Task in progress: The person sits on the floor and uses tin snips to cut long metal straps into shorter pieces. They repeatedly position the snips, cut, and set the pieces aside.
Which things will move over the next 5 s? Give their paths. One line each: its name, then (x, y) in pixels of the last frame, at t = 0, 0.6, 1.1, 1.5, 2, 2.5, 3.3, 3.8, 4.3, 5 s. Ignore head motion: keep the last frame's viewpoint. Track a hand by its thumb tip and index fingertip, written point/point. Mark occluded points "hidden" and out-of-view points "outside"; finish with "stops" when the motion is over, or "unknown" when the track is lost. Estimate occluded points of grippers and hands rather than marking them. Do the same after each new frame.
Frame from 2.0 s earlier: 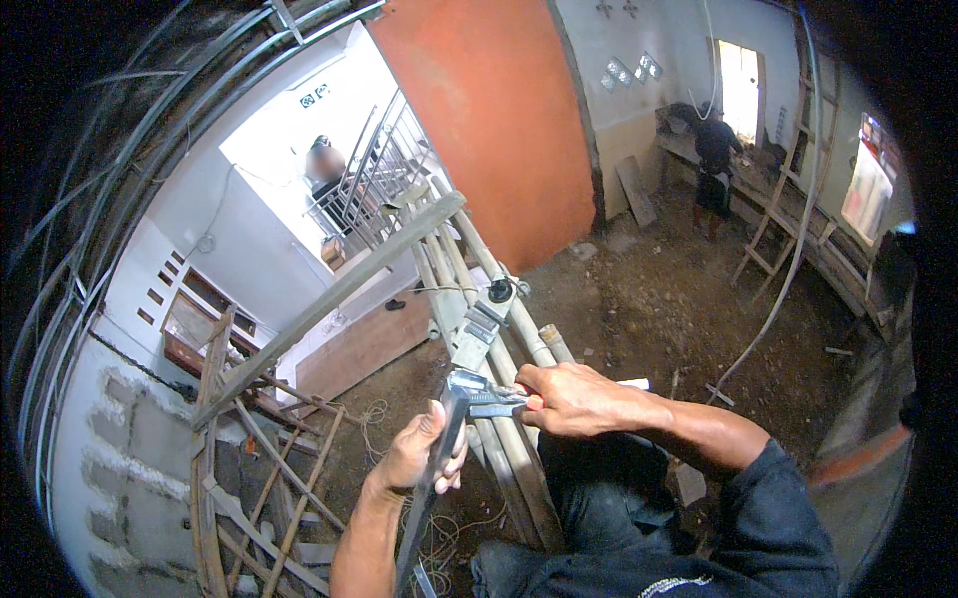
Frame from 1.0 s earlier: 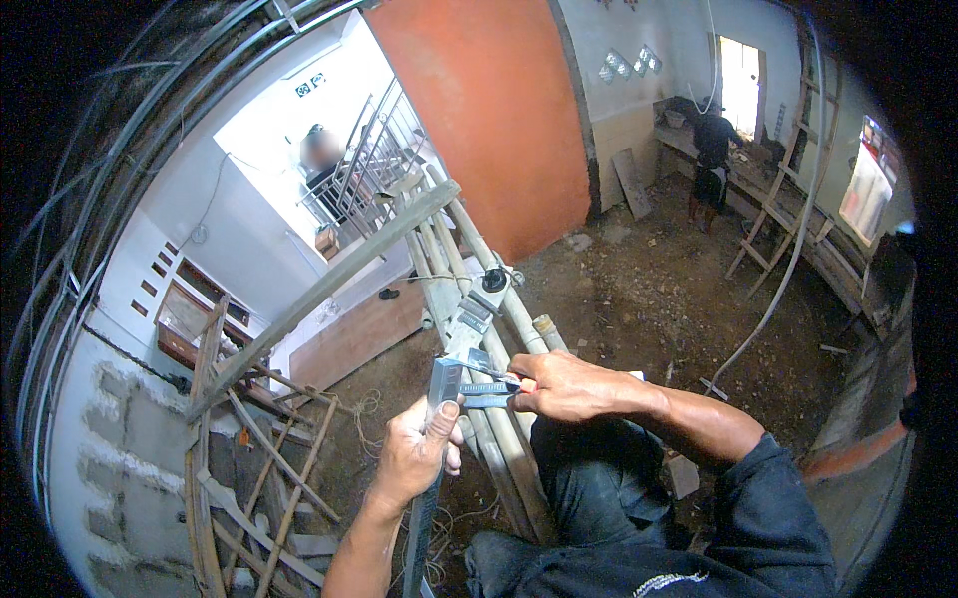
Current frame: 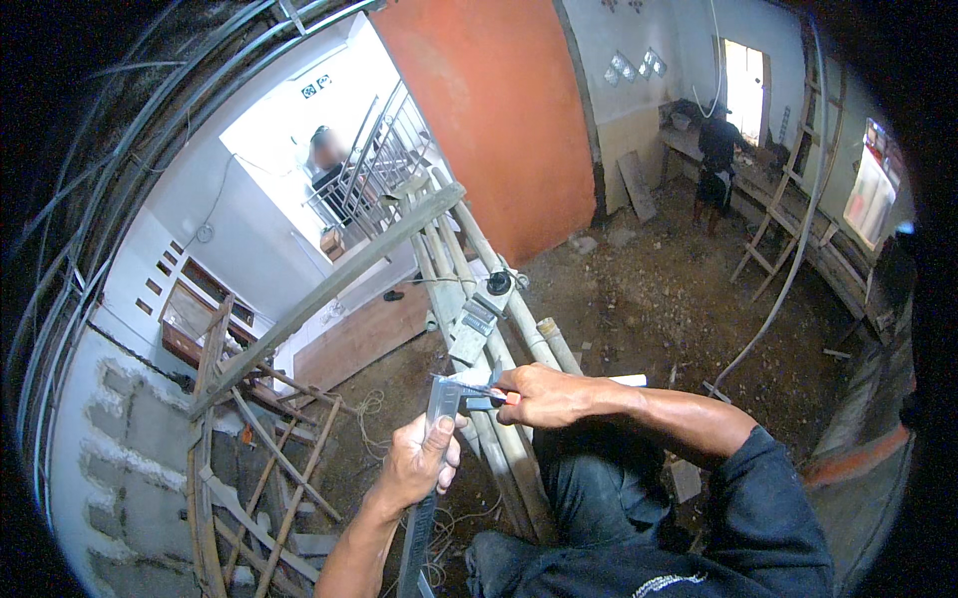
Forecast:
red-handled tin snips: (500, 395) (480, 395) (463, 406) (469, 412) (458, 373) (451, 392) (433, 423) (490, 475) (503, 540) (501, 539)
ribbed galvanized metal strap: (425, 481) (408, 492) (405, 502) (406, 505) (396, 505) (395, 481) (316, 379) (343, 400) (320, 446) (326, 453)
left hand: (446, 419)/(464, 428) (407, 427)/(440, 438) (400, 433)/(437, 457) (397, 437)/(433, 470) (376, 435)/(415, 483) (425, 474)/(402, 485) (311, 472)/(302, 442) (356, 430)/(389, 420) (326, 463)/(353, 447) (330, 470)/(358, 451)
right hand: (500, 415)/(510, 408) (486, 411)/(498, 403) (475, 429)/(478, 414) (482, 429)/(489, 416) (468, 401)/(481, 401) (458, 406)/(470, 394) (408, 471)/(418, 456) (480, 515)/(485, 503) (510, 559)/(507, 556) (504, 558)/(502, 554)

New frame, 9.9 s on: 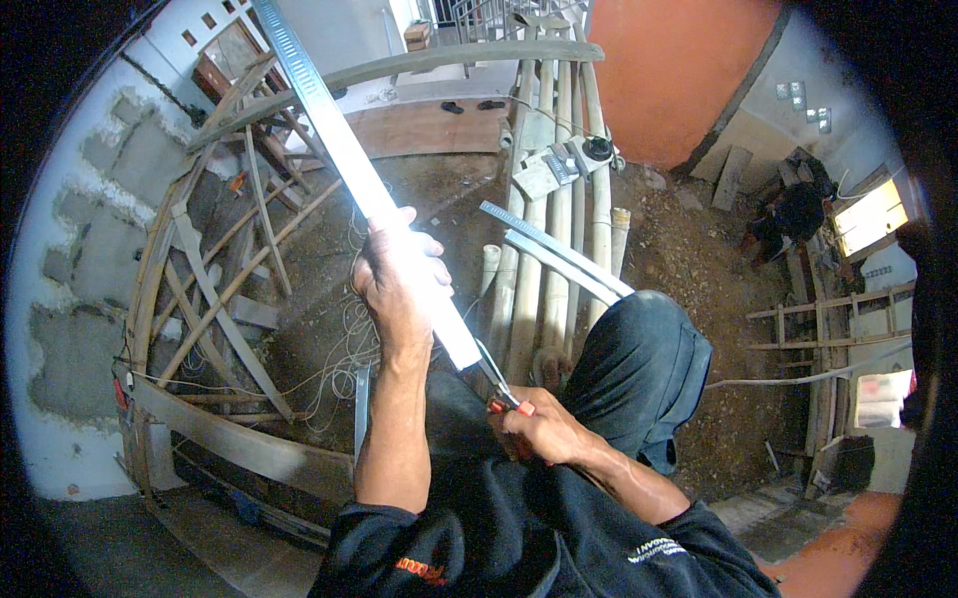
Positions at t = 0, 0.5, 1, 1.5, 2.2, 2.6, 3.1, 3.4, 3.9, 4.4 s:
ribbed galvanized metal strap: (367, 188) (364, 190) (356, 199) (345, 216) (352, 215) (353, 205) (354, 204) (356, 213) (342, 206) (339, 229)
left hand: (373, 216)/(411, 215) (372, 215)/(408, 214) (349, 218)/(396, 214) (331, 227)/(386, 219) (336, 228)/(398, 221) (342, 224)/(401, 219) (345, 227)/(404, 223) (345, 233)/(404, 228) (345, 238)/(388, 225) (328, 242)/(365, 223)
right hand: (501, 420)/(498, 421) (502, 421)/(500, 427) (500, 412)/(510, 398) (503, 433)/(497, 426) (499, 430)/(496, 426) (495, 428)/(495, 426) (491, 429)/(490, 430) (491, 430)/(491, 435) (490, 423)/(492, 422) (498, 427)/(497, 423)

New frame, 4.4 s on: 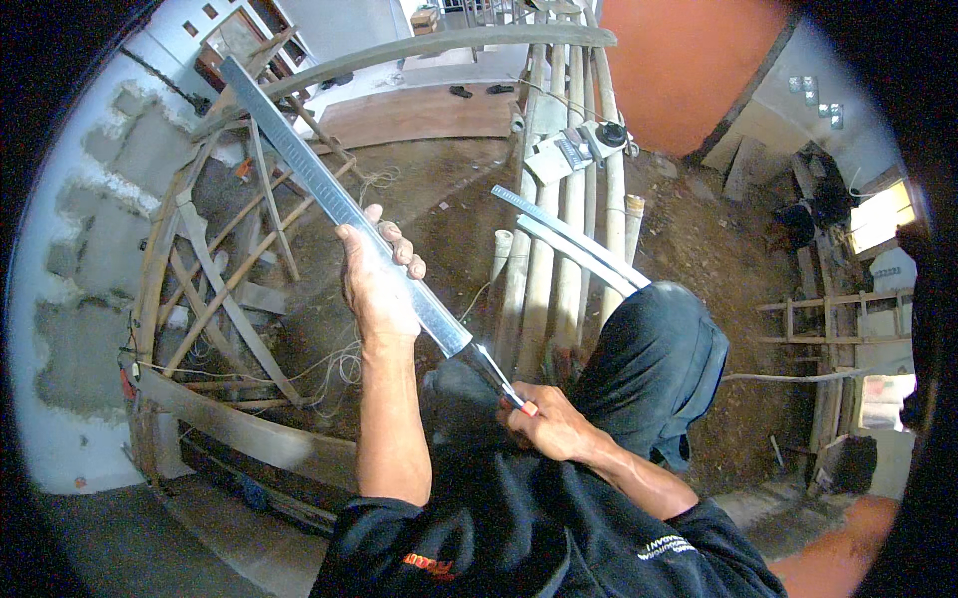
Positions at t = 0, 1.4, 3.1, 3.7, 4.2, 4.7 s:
red-handled tin snips: (513, 396) (516, 388) (518, 382) (558, 400) (523, 452) (538, 466)
ribbed galvanized metal strap: (346, 214) (366, 202) (372, 192) (367, 217) (419, 237) (447, 241)
left hand: (335, 228)/(374, 207) (361, 219)/(400, 208) (371, 215)/(407, 203) (348, 211)/(379, 202) (411, 233)/(438, 231) (443, 238)/(469, 238)
right hand: (510, 419)/(508, 414) (505, 407)/(501, 397) (512, 409)/(509, 410) (519, 421)/(529, 405) (501, 417)/(510, 394) (507, 429)/(515, 419)

